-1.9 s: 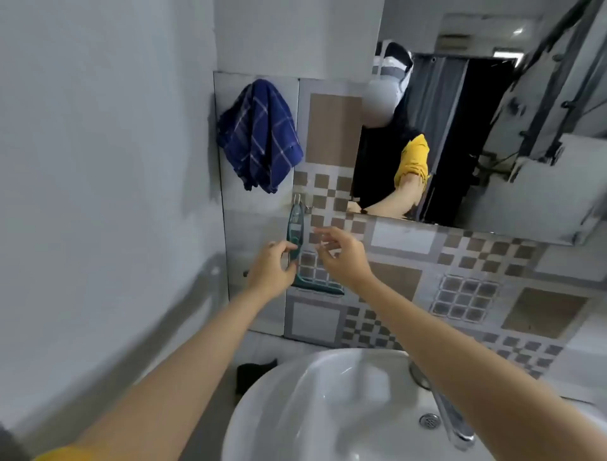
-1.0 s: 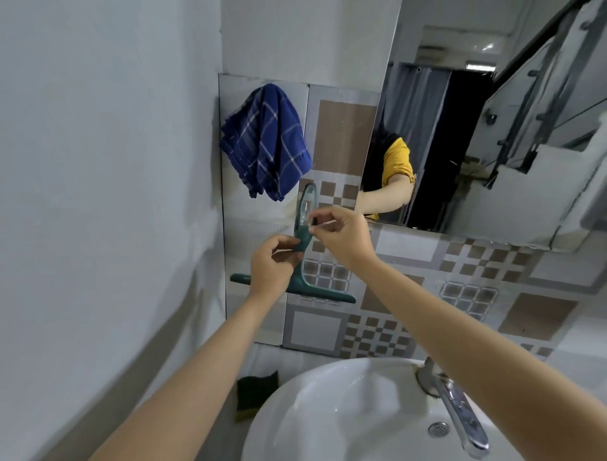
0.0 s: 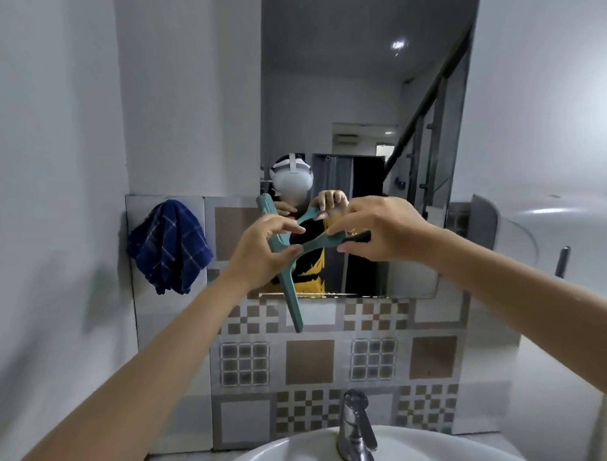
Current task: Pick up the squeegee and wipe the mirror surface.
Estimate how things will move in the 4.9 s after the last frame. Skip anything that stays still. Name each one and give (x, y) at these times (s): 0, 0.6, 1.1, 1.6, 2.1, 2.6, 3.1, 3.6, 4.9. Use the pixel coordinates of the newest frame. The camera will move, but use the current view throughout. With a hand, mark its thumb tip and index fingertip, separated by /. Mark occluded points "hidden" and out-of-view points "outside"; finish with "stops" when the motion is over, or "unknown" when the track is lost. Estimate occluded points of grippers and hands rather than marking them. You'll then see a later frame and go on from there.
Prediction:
teal squeegee: (299, 251) (302, 48) (288, 24) (328, 29) (382, 37) (441, 37) (470, 42) (465, 54) (337, 83)
left hand: (304, 245)/(303, 231) (272, 186)/(262, 141) (268, 191)/(264, 144) (267, 198)/(263, 145) (266, 199)/(264, 146) (263, 202)/(263, 147) (265, 202)/(263, 147) (265, 201)/(264, 146) (268, 193)/(268, 144)
right hand: (342, 248)/(328, 232) (341, 51)/(331, 30) (326, 22)/(314, 6) (369, 28)/(358, 15) (423, 41)/(411, 28) (481, 42)/(472, 32) (501, 51)/(497, 43) (479, 77)/(480, 69) (322, 93)/(332, 95)

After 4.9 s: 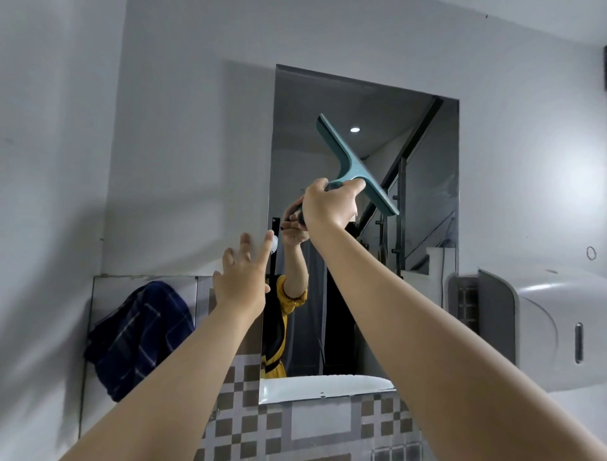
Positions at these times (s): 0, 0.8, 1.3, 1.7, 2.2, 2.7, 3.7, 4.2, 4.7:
teal squeegee: (349, 174) (317, 189) (330, 192) (370, 200) (410, 211) (418, 213) (430, 250) (372, 259) (313, 263)
left hand: (265, 282)/(268, 229) (260, 291)/(258, 238) (264, 319)/(259, 264) (261, 323)/(258, 264) (253, 314)/(255, 261) (261, 318)/(254, 269) (263, 315)/(258, 264) (268, 327)/(260, 271) (262, 345)/(254, 286)
right hand: (332, 182)/(340, 184) (311, 216)/(318, 211) (350, 220)/(349, 202) (403, 231)/(395, 209) (442, 238)/(434, 220) (452, 241)/(444, 224) (434, 269)/(439, 266) (355, 267)/(363, 270) (294, 279)/(301, 280)

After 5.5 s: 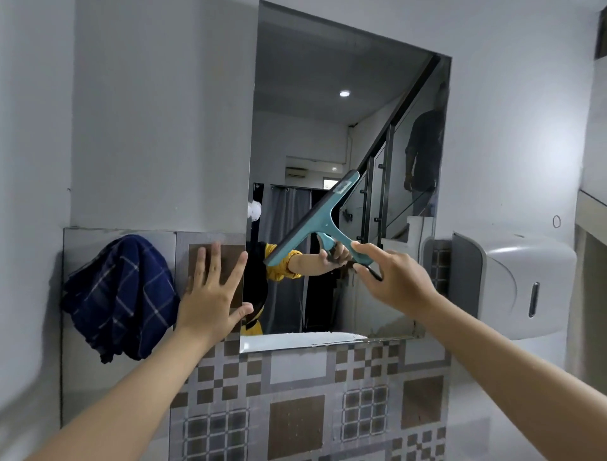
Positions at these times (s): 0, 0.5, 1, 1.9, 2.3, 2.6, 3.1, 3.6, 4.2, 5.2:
teal squeegee: (327, 226) (378, 236) (406, 235) (416, 259) (402, 267) (377, 284) (317, 285) (299, 289) (321, 283) (404, 322)
left hand: (251, 309)/(242, 254) (252, 308)/(242, 253) (252, 309)/(241, 254) (251, 309)/(242, 255) (251, 309)/(241, 254) (253, 307)/(243, 253) (242, 339)/(242, 285) (239, 357)/(241, 300) (241, 352)/(241, 301) (240, 352)/(239, 304)
right hand: (356, 267)/(353, 242) (414, 268)/(406, 246) (437, 271)/(434, 250) (423, 294)/(427, 290) (401, 292)/(407, 290) (366, 294)/(372, 296) (293, 302)/(304, 300) (285, 336)/(294, 322) (337, 341)/(339, 314) (415, 373)/(418, 359)

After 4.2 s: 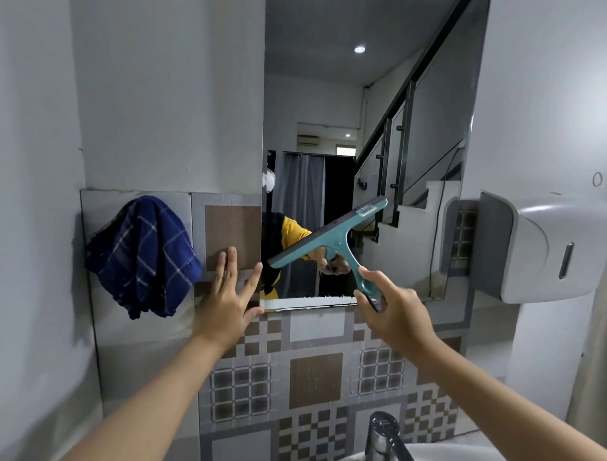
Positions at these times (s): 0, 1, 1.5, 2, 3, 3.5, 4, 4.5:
teal squeegee: (340, 244) (424, 283) (419, 300) (402, 312) (312, 326) (312, 331) (324, 348) (299, 397)
left hand: (260, 312)/(259, 262) (259, 312)/(257, 266) (260, 312)/(256, 266) (261, 312)/(257, 265) (237, 308)/(241, 258) (229, 311)/(235, 259) (270, 320)/(253, 270) (315, 397)/(325, 389)
right hand: (356, 301)/(359, 274) (434, 333)/(438, 320) (421, 337)/(425, 330) (402, 332)/(402, 332) (298, 355)/(299, 354) (300, 374)/(305, 368) (335, 389)/(337, 369) (358, 421)/(352, 391)

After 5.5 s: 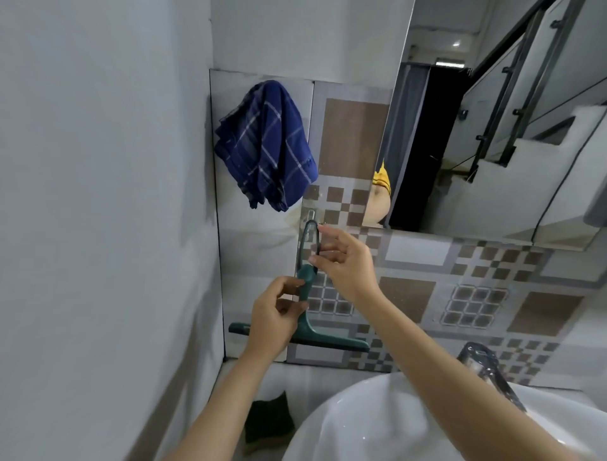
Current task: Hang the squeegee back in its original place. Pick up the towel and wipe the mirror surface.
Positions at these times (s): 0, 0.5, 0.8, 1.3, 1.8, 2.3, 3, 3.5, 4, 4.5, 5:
blue plaid towel: (267, 145) (267, 145) (267, 145) (275, 155) (283, 129) (356, 186) outside outside outside outside outside
left hand: (308, 301)/(307, 286) (301, 306)/(299, 287) (279, 235)/(274, 220) (263, 111)/(268, 95) (270, 62)/(271, 46) (347, 92)/(364, 68) outside outside outside (444, 74)/outside (444, 64)/outside
right hand: (311, 258)/(318, 228) (303, 264)/(312, 238) (312, 201)/(317, 190) (286, 124)/(283, 108) (287, 91)/(283, 60) (369, 133)/(377, 93) outside outside outside outside outside

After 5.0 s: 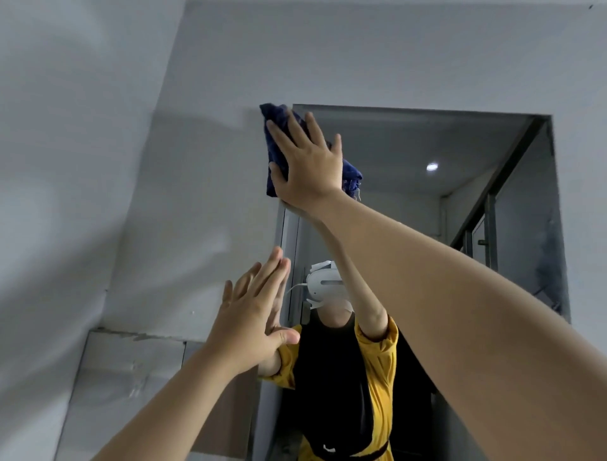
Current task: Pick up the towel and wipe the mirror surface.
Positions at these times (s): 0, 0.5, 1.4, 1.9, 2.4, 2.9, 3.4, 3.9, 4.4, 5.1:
blue plaid towel: (302, 155) (431, 178) (424, 232) (306, 243) (460, 274) (510, 317) (337, 279) (327, 325) (498, 336) (417, 364)
left hand: (305, 332)/(283, 252) (306, 338)/(284, 254) (289, 385)/(281, 308) (279, 380)/(268, 322) (282, 380)/(269, 327) (282, 396)/(268, 337) (266, 450)/(262, 372) (259, 453)/(257, 374) stops
right hand: (276, 161)/(274, 121) (410, 185)/(412, 144) (399, 223)/(425, 193) (284, 254)/(280, 219) (434, 279)/(436, 241) (491, 302)/(536, 286) (310, 278)/(332, 246) (311, 345)/(298, 301) (476, 343)/(486, 301) (391, 354)/(426, 327)

